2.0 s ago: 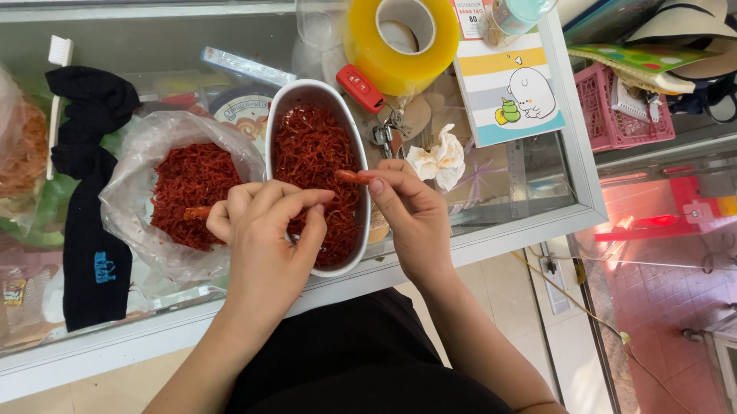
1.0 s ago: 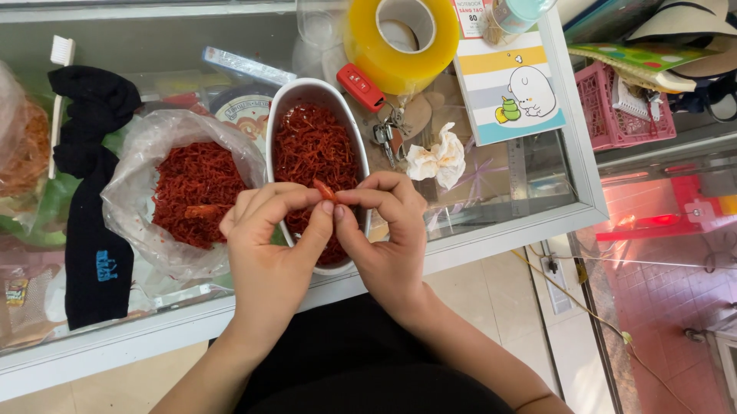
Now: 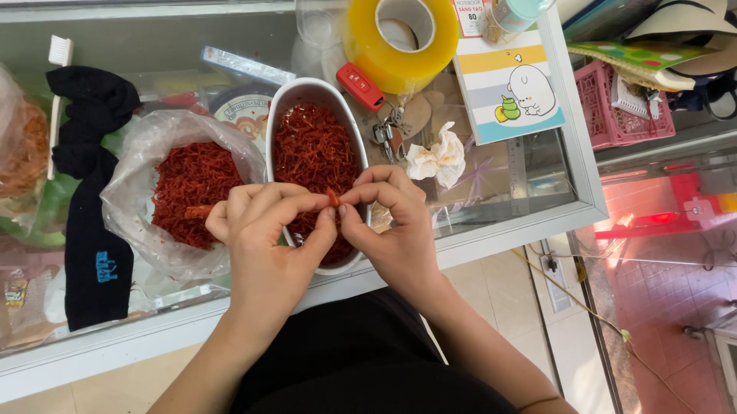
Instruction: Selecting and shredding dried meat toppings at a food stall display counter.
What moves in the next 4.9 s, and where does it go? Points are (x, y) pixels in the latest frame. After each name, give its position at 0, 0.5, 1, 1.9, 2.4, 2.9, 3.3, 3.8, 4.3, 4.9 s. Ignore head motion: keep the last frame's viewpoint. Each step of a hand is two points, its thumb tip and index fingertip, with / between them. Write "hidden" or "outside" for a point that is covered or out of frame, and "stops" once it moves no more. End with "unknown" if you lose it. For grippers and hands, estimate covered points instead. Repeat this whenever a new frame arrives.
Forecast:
small strip of dried meat: (333, 198) (329, 201) (314, 193) (280, 192) (296, 197) (324, 199) (324, 204) (312, 197) (318, 202) (320, 212)
left hand: (332, 216)/(325, 206) (332, 219)/(323, 210) (320, 209)/(309, 200) (285, 208)/(275, 202) (301, 212)/(290, 205) (324, 215)/(317, 205) (325, 221)/(317, 214) (311, 211)/(307, 206) (317, 213)/(311, 213) (322, 227)/(315, 222)
right hand: (342, 210)/(347, 200) (339, 214)/(347, 203) (376, 192)/(373, 191) (345, 190)/(349, 183) (351, 192)/(354, 183) (335, 219)/(337, 208) (339, 218)/(344, 211) (337, 222)/(339, 209) (333, 222)/(337, 211) (333, 227)/(337, 213)

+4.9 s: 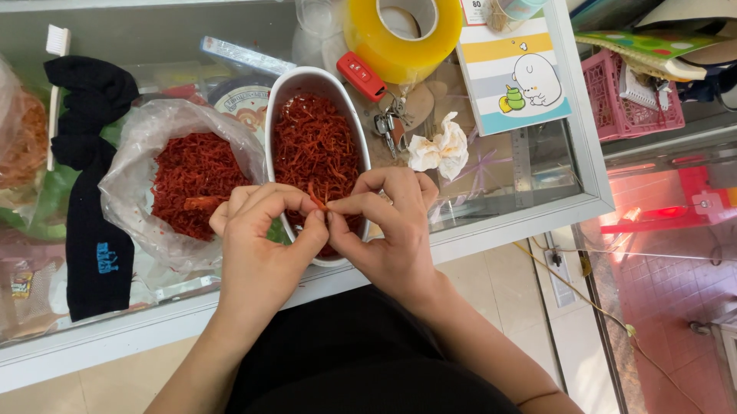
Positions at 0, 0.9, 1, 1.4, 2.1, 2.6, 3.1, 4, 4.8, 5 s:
small strip of dried meat: (319, 204) (342, 173) (340, 173) (333, 180) (323, 193) (323, 208) (321, 207) (327, 195) (325, 218) (327, 214)
left hand: (322, 219)/(314, 214) (310, 217)/(301, 215) (320, 226)/(308, 220) (313, 219)/(315, 208) (325, 214)/(314, 208) (322, 222)/(313, 218) (322, 225)/(312, 219) (322, 218)/(315, 215) (323, 237)/(314, 231) (320, 238)/(311, 232)
right hand: (332, 219)/(336, 205) (356, 192)/(360, 186) (355, 193)/(359, 187) (347, 200)/(351, 195) (331, 213)/(334, 202) (331, 221)/(332, 212) (333, 218)/(333, 207) (338, 213)/(341, 210) (333, 237)/(337, 230) (345, 230)/(344, 222)

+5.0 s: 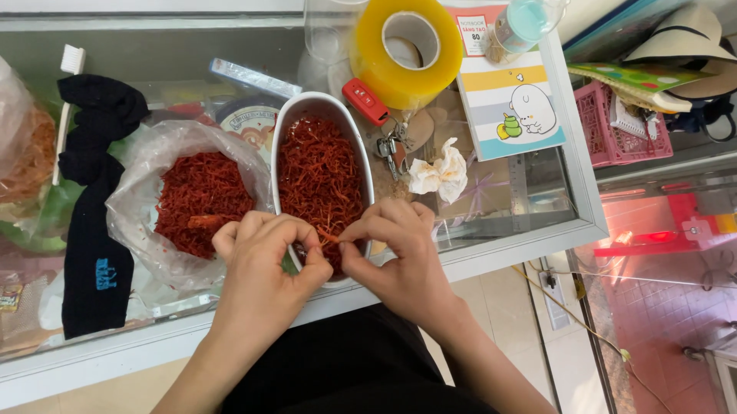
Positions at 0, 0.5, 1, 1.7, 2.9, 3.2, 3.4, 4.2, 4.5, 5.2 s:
small strip of dried meat: (328, 236) (353, 226) hidden hidden (331, 218) (335, 225) (337, 225) (321, 221) (317, 217) (317, 223)
left hand: (321, 259)/(311, 253) (312, 244)/(300, 240) (314, 250)/(312, 240) (317, 237)/(314, 223) (329, 235)/(322, 226) (336, 239)/(325, 233) (335, 239)/(323, 235) (322, 239)/(312, 235) stops
right hand: (346, 252)/(346, 244) (362, 240)/(366, 237) (351, 248)/(352, 237) (347, 206)/(354, 197) (340, 232)/(341, 218) (343, 235)/(347, 226) (343, 235)/(349, 225) (368, 206)/(375, 201) (354, 222)/(353, 210) (338, 238)/(340, 222)

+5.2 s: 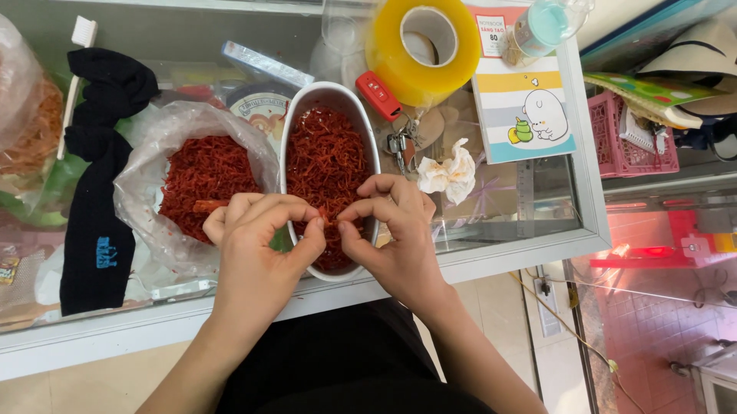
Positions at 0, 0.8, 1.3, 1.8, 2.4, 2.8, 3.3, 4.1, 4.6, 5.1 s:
small strip of dried meat: (324, 215) (329, 222) (338, 213) (334, 218) (323, 212) (329, 210) (324, 211) (339, 212) (330, 217) (334, 212)
left hand: (322, 229)/(314, 222) (325, 236)/(316, 230) (325, 224)/(319, 217) (335, 235)/(327, 228) (326, 233)/(319, 228) (327, 225)/(322, 219) (323, 222)/(318, 217) (336, 233)/(331, 223) (334, 237)/(323, 233) (316, 231)/(310, 229)
right hand: (343, 231)/(346, 215) (351, 217)/(355, 207) (355, 222)/(358, 215) (340, 232)/(349, 223) (360, 215)/(370, 203) (335, 235)/(343, 219) (349, 231)/(354, 219) (347, 232)/(351, 223) (339, 234)/(346, 225) (359, 221)/(364, 212)

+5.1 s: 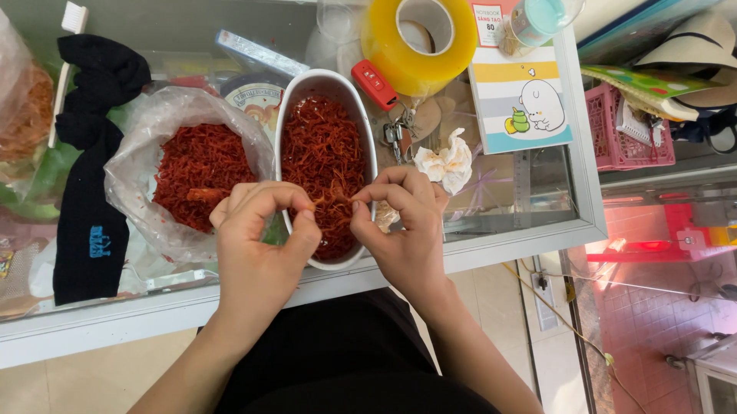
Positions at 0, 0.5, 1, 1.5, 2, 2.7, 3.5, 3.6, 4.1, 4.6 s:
small strip of dried meat: (332, 201) (343, 191) (331, 198) (331, 204) (328, 209) (326, 206) (331, 206) (334, 208) (329, 217) (334, 211)
left hand: (313, 219)/(307, 218) (320, 215)/(316, 207) (331, 216)/(325, 209) (331, 220)/(325, 214) (328, 221)/(322, 212) (326, 218)/(322, 213) (331, 225)/(325, 217) (336, 229)/(330, 222) (334, 234)/(324, 221) (330, 224)/(328, 216)
right hand: (356, 210)/(361, 201) (359, 202)/(358, 201) (344, 212)/(347, 207) (338, 222)/(344, 210) (338, 225)/(342, 214) (336, 220)/(338, 209) (344, 217)/(343, 202) (345, 215)/(344, 203) (339, 231)/(341, 216) (341, 223)/(345, 213)

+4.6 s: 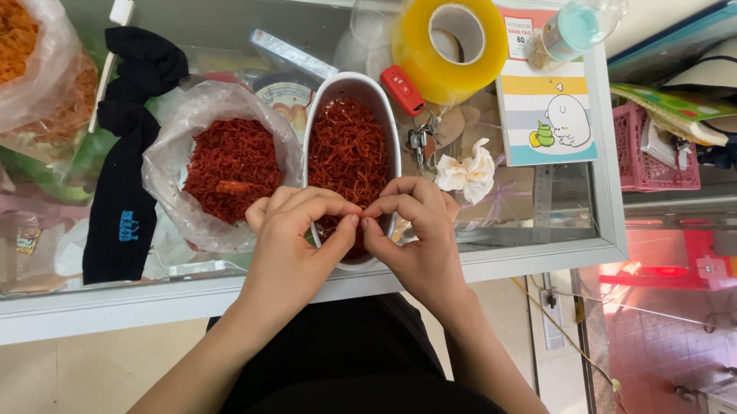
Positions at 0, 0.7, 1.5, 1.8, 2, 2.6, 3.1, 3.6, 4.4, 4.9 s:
thick chunk of dried meat: (235, 187) (235, 187) (235, 187) (235, 187) (235, 187) (235, 187) (235, 189) (266, 180) (366, 189) (360, 198)
left hand: (357, 227)/(355, 219) (358, 229)/(353, 219) (353, 228)/(345, 220) (333, 206)/(324, 200) (349, 214)/(339, 206) (221, 190)/(210, 184) (236, 205)/(222, 185) (252, 194)/(244, 191) (367, 215)/(354, 194) (358, 216)/(350, 204)
right hand: (366, 227)/(371, 217) (364, 227)/(370, 215) (395, 208)/(397, 204) (414, 197)/(412, 198) (381, 206)/(387, 204) (387, 198)/(386, 191) (388, 197)/(387, 190) (366, 206)/(366, 196) (377, 210)/(384, 198) (371, 219)/(380, 207)

